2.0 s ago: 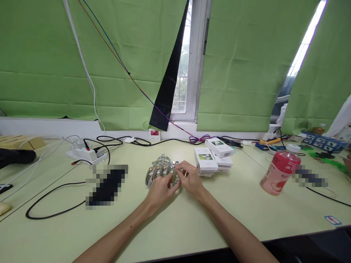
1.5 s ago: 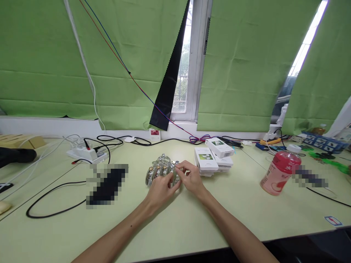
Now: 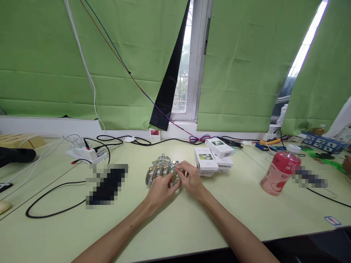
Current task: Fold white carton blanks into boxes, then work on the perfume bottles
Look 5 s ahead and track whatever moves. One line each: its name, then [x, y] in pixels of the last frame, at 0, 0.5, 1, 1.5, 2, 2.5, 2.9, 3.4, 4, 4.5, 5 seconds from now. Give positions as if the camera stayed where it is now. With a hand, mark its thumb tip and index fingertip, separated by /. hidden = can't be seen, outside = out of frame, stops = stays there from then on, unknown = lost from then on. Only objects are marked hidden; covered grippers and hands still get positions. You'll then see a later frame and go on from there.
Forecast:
right hand: [177, 169]/[173, 171] [177, 169]/[174, 171] [178, 169]/[174, 170] [177, 169]/[174, 168] [178, 170]/[175, 165] stops

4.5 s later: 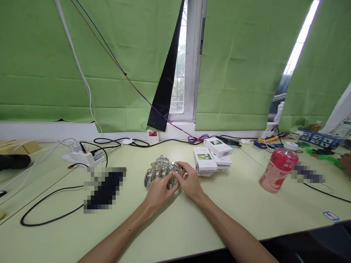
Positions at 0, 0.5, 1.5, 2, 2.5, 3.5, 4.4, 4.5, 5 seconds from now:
small glass perfume bottle with shiny cap: [179, 169] [180, 168] [182, 169] [182, 169] [183, 169] [183, 169] [186, 172] [186, 172] [185, 167]
left hand: [177, 182]/[171, 188] [177, 181]/[171, 188] [179, 180]/[169, 190] [179, 181]/[171, 192] [182, 191]/[174, 199] stops
right hand: [175, 173]/[174, 164] [174, 172]/[175, 164] [188, 163]/[181, 165] [188, 172]/[182, 173] [190, 180]/[184, 162] [189, 179]/[181, 168] [193, 180]/[184, 171] [192, 179]/[184, 171] [186, 168]/[181, 167]

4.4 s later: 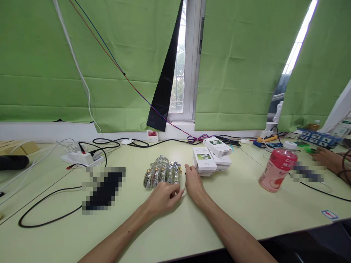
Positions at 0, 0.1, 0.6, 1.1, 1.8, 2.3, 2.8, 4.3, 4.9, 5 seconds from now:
small glass perfume bottle with shiny cap: [185, 172] [185, 172] [185, 167] [186, 167] stops
left hand: [182, 191]/[174, 200] [182, 190]/[173, 200] [182, 190]/[173, 200] [181, 191]/[172, 199] [180, 187]/[173, 196] [178, 183]/[169, 189] stops
right hand: [193, 180]/[184, 171] [192, 179]/[184, 171] [186, 168]/[181, 167] [187, 169]/[182, 163] [186, 168]/[183, 162] [185, 166]/[183, 162] [184, 165]/[183, 159] [183, 165]/[182, 163] [183, 165]/[181, 159] [184, 164]/[182, 158]

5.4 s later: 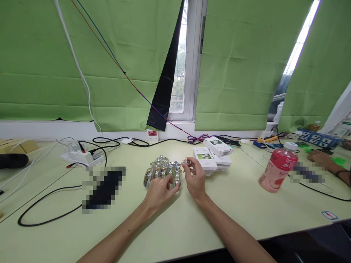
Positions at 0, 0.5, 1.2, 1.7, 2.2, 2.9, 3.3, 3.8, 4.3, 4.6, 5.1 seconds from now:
small glass perfume bottle with shiny cap: [187, 163] [186, 162] [184, 162] [184, 162] [183, 164] [184, 167] [185, 163] [181, 163] [177, 165] stops
right hand: [185, 164]/[185, 159] [186, 163]/[185, 157] [183, 164]/[182, 159] [185, 164]/[184, 158] [186, 161]/[182, 163] [187, 160]/[183, 169] [185, 164]/[184, 160] [181, 166]/[180, 159] [178, 168]/[177, 162] [177, 170]/[176, 164] [178, 172]/[176, 164]

